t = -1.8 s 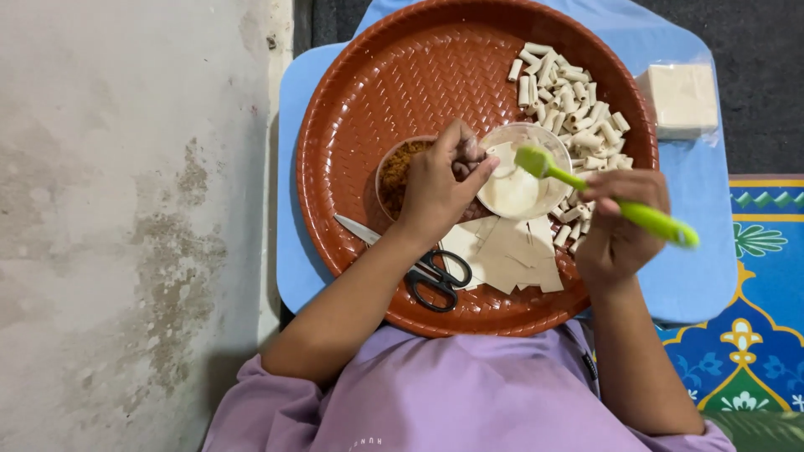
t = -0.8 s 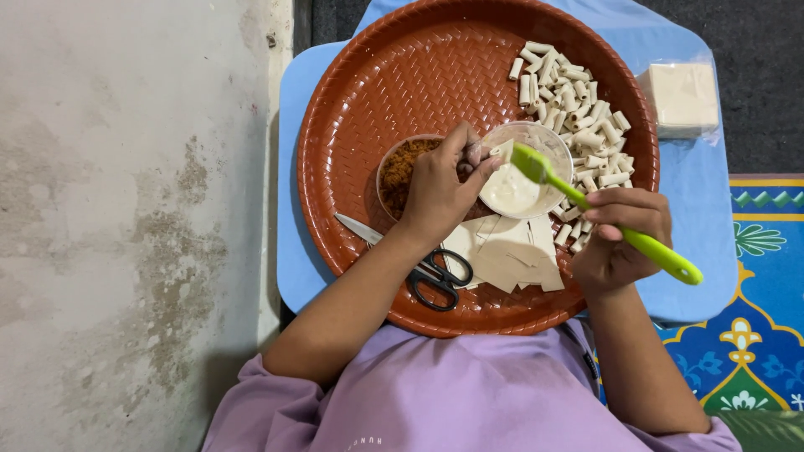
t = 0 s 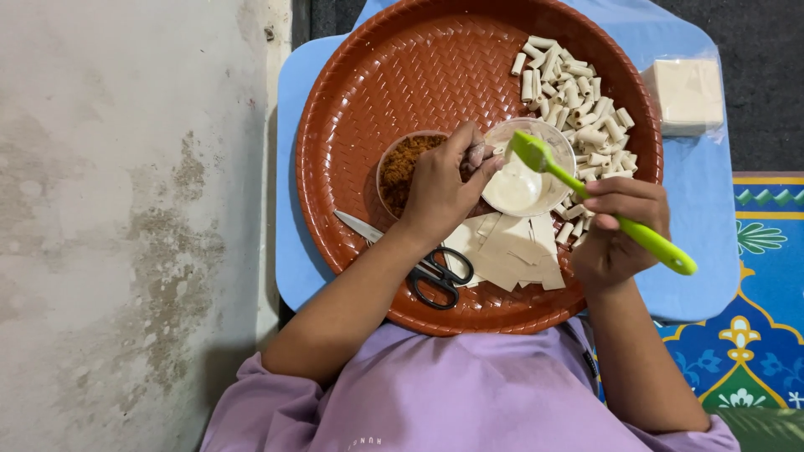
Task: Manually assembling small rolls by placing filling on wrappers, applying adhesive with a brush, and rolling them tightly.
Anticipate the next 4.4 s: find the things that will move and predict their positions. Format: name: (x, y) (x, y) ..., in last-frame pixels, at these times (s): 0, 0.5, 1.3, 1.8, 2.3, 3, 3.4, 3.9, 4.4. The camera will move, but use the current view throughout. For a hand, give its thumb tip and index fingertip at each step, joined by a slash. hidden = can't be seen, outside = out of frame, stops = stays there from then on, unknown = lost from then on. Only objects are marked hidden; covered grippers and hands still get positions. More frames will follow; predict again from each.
green silicone brush: (601, 205) (595, 217) (605, 217) (607, 211) (596, 208) (603, 183) (595, 156) (581, 163) (581, 163)
small pastry wrapper roll: (499, 151) (501, 150) (502, 154) (502, 150) (503, 152) (510, 159) (504, 156) (510, 166) (515, 167)
left hand: (500, 163)/(484, 156) (499, 160)/(481, 157) (499, 159)/(480, 159) (499, 162)/(481, 159) (499, 161)/(482, 157) (498, 167)/(498, 168) (500, 165)/(481, 154) stops
right hand: (602, 207)/(593, 202) (589, 212)/(581, 215) (602, 215)/(590, 214) (612, 216)/(603, 208) (591, 204)/(584, 207) (598, 172)/(605, 172) (586, 156)/(699, 122) (525, 176)/(529, 179) (527, 171)/(527, 189)

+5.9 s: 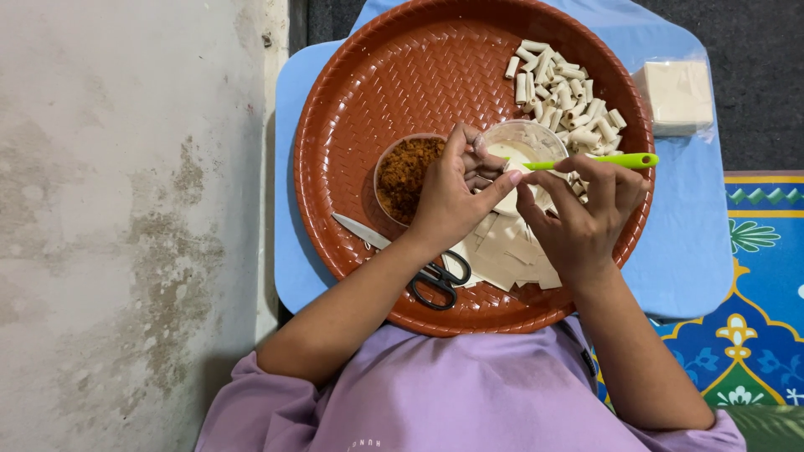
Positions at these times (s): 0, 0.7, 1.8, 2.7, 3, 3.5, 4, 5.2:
left hand: (516, 173)/(483, 152) (520, 175)/(484, 152) (518, 171)/(484, 158) (519, 176)/(491, 154) (513, 173)/(493, 154) (511, 171)/(492, 143) (503, 164)/(472, 129) (512, 168)/(490, 131)
right hand: (529, 171)/(531, 179) (521, 177)/(530, 175) (520, 178)/(525, 175) (517, 182)/(525, 178) (516, 184)/(527, 177) (519, 183)/(527, 179) (541, 170)/(552, 155) (504, 198)/(520, 154)

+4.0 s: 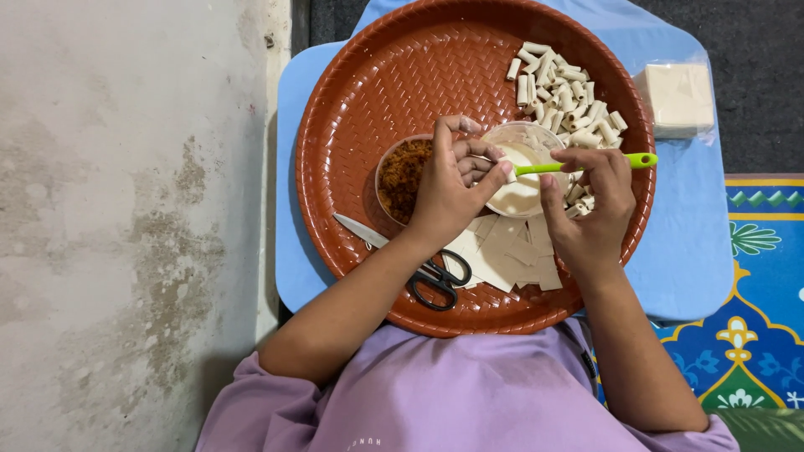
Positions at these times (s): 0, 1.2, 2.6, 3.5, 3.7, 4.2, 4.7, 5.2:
small pastry wrapper roll: (509, 171) (515, 183) (636, 179) (642, 189) stops
pastry wrapper strip: hidden hidden hidden hidden hidden hidden (526, 240) (430, 133)
left hand: (504, 164)/(473, 128) (513, 167)/(491, 130) (495, 150)/(466, 110) (495, 213)/(495, 186) (495, 211)/(496, 182) (504, 232)/(511, 211) (517, 263)/(513, 249) (423, 168)/(422, 154)
right hand: (542, 170)/(553, 155) (505, 197)/(521, 153) (616, 197)/(650, 167) (518, 251)/(509, 225) (523, 254)/(518, 228) (531, 262)/(529, 233) (545, 257)/(545, 248) (513, 118)/(513, 119)

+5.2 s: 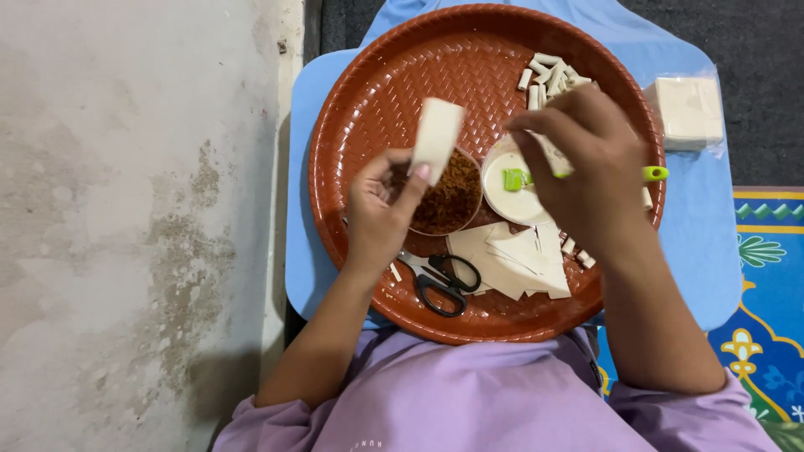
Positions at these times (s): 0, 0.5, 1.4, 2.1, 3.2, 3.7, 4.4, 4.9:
pastry wrapper strip: (436, 139) (390, 142) (401, 146) (420, 153) (423, 151) (420, 149) (415, 150) (424, 162)
left hand: (428, 173)/(428, 160) (403, 158)/(389, 150) (408, 169)/(397, 153) (426, 174)/(416, 153) (429, 177)/(418, 151) (427, 178)/(415, 152) (420, 173)/(381, 124) (418, 174)/(415, 153)
right hand: (517, 126)/(517, 127) (453, 165)/(451, 156) (449, 174)/(454, 165) (450, 178)/(446, 170) (445, 173)/(444, 168) (445, 172)/(446, 165) (454, 179)/(454, 170) (447, 165)/(447, 160)

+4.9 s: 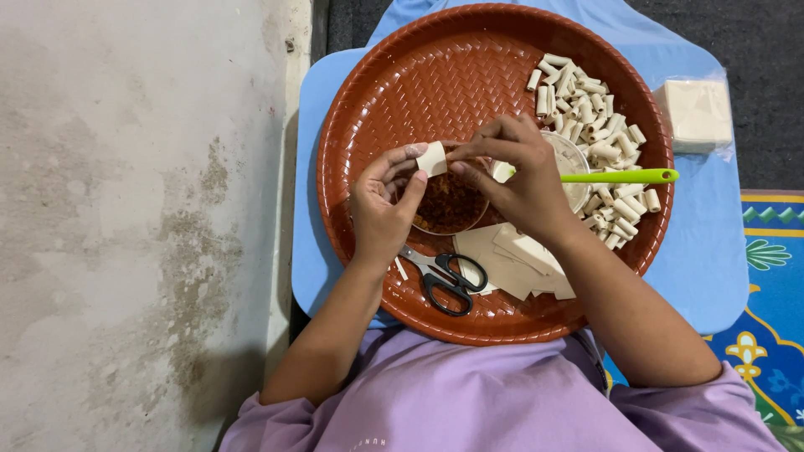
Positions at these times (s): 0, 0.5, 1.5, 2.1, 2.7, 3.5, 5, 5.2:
left hand: (424, 171)/(422, 150) (426, 171)/(427, 152) (431, 167)/(415, 147) (440, 172)/(429, 149) (440, 172)/(431, 152) (432, 176)/(421, 150) (433, 169)/(423, 148) (434, 169)/(423, 149)
right hand: (454, 163)/(454, 158) (447, 169)/(450, 163) (457, 175)/(459, 169) (444, 166)/(448, 162) (453, 160)/(450, 161) (521, 112)/(538, 79) (456, 166)/(458, 159) (453, 171)/(455, 168)

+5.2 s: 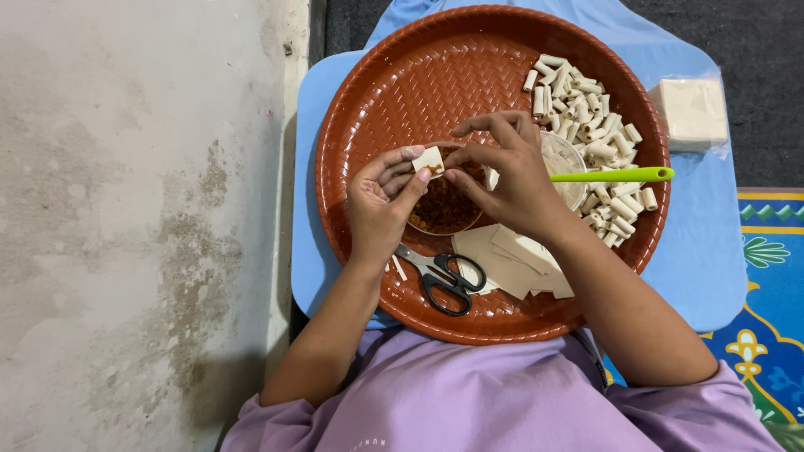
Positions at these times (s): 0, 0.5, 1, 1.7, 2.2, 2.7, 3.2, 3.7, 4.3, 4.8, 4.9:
left hand: (428, 169)/(418, 149) (426, 167)/(414, 148) (426, 168)/(414, 147) (429, 171)/(418, 151) (429, 173)/(421, 151) (439, 178)/(429, 153) (439, 175)/(433, 163) (427, 169)/(425, 159) (409, 159)/(420, 169) (433, 175)/(405, 149) (445, 180)/(412, 154)
right hand: (449, 171)/(450, 168) (460, 163)/(465, 160) (458, 172)/(463, 166) (444, 173)/(442, 165) (442, 174)/(445, 173) (445, 167)/(449, 167) (445, 176)/(448, 169) (442, 164)/(450, 173) (447, 160)/(455, 167) stops

